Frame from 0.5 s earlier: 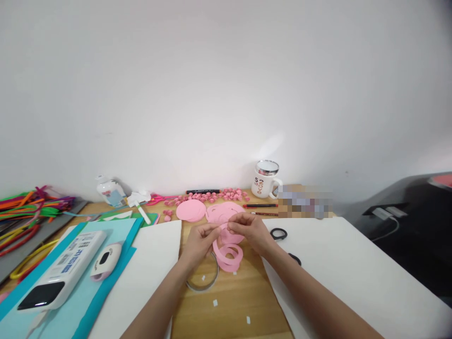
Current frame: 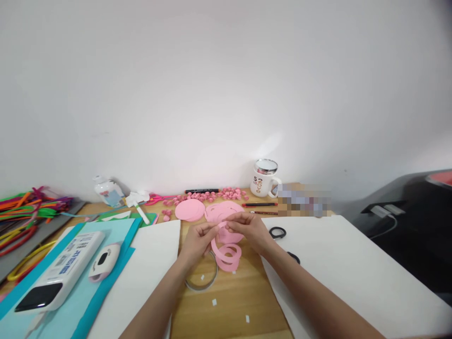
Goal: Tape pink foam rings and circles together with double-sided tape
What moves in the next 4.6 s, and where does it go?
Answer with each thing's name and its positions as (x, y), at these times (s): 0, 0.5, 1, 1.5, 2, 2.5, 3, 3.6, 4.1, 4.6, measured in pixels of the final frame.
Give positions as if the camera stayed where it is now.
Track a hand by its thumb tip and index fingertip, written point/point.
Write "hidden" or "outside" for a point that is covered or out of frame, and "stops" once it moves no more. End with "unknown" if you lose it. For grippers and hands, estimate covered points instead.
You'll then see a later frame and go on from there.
pink spiral strip: (226, 246) (224, 241) stops

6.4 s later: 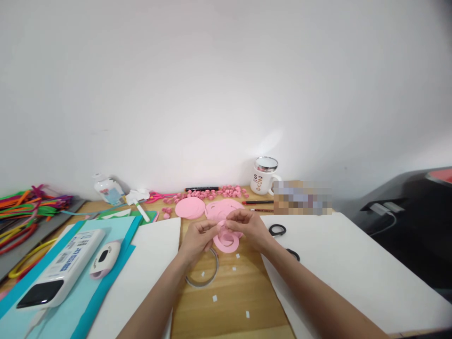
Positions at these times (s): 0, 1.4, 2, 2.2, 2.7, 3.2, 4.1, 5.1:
left hand: (224, 227)/(225, 226) (225, 228)/(227, 230) (224, 227)/(226, 231) (223, 229)/(227, 230) (224, 227)/(226, 228) (223, 226)/(225, 229) (224, 227)/(227, 232) (222, 226)/(221, 243)

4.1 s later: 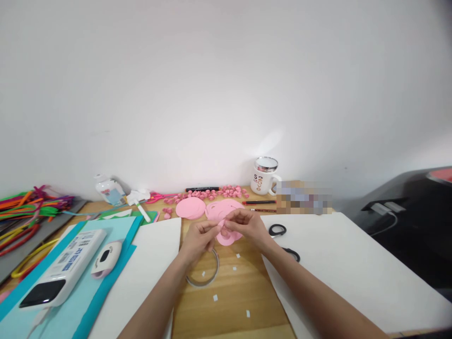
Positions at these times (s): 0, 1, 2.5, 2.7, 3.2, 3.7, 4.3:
left hand: (224, 227)/(227, 232) (223, 226)/(222, 243) (224, 227)/(228, 235) (225, 227)/(229, 235) (226, 227)/(228, 235) (227, 228)/(229, 233) (224, 226)/(227, 228)

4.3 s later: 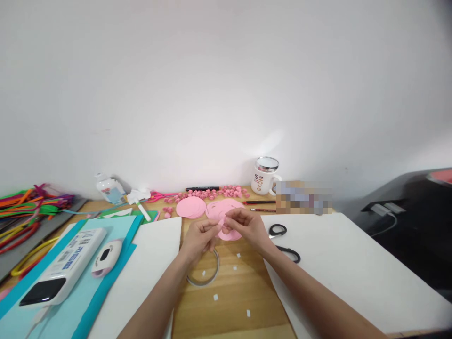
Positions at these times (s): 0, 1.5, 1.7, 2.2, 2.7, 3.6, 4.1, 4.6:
left hand: (225, 226)/(228, 228) (226, 228)/(222, 238) (223, 225)/(221, 233) (221, 223)/(220, 224) (225, 230)/(221, 223) (220, 221)/(217, 226) (223, 224)/(221, 222) (221, 225)/(222, 223)
right hand: (228, 221)/(227, 217) (222, 234)/(228, 227) (220, 237)/(223, 224) (225, 224)/(227, 218) (225, 225)/(228, 218) (221, 231)/(224, 226) (223, 228)/(227, 224) (223, 227)/(226, 223)

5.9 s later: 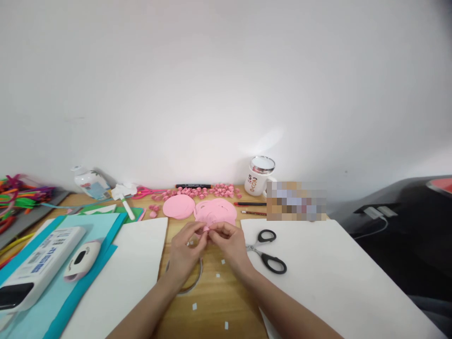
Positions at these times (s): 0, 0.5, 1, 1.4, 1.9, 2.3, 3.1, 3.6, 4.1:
pink spiral strip: (207, 228) (206, 228) (206, 228) (207, 227) (207, 228) (206, 230) (205, 230) (207, 231) (190, 222)
left hand: (205, 233)/(208, 227) (205, 234)/(207, 221) (205, 236)/(207, 220) (206, 234)/(209, 224) (207, 231)/(210, 227) (206, 232)/(208, 228) (206, 233)/(208, 226) (210, 234)/(213, 227) (194, 223)/(195, 217)
right hand: (208, 232)/(209, 231) (209, 233)/(208, 231) (209, 234)/(207, 234) (210, 234)/(207, 234) (209, 233)/(207, 233) (209, 233)/(208, 233) (208, 235)/(208, 233) (211, 233)/(211, 231) (198, 286)/(196, 273)

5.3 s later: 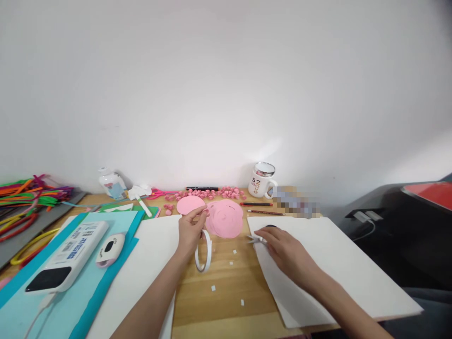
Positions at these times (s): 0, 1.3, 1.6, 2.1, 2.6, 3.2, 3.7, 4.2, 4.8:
pink spiral strip: (207, 211) (209, 214) (209, 213) (210, 214) (210, 214) (213, 217) (217, 220) (219, 222) (220, 224)
double-sided tape roll: (203, 250) (204, 255) (202, 255) (204, 256) (204, 257) (204, 259) (204, 261) stops
black-handled scissors: (266, 240) (232, 253) (231, 256) (231, 257) (232, 260) (232, 263) (232, 267) (232, 271) (231, 252)
left hand: (208, 213)/(207, 209) (212, 215)/(211, 209) (211, 215)/(211, 209) (212, 215)/(212, 210) (212, 216)/(212, 210) (215, 218)/(215, 212) (216, 220)/(218, 213) (220, 224)/(222, 216) (222, 225)/(224, 219)
right hand: (275, 248)/(255, 237) (240, 269)/(222, 246) (242, 268)/(221, 249) (237, 273)/(221, 252) (238, 274)/(217, 254) (233, 286)/(217, 260) unknown

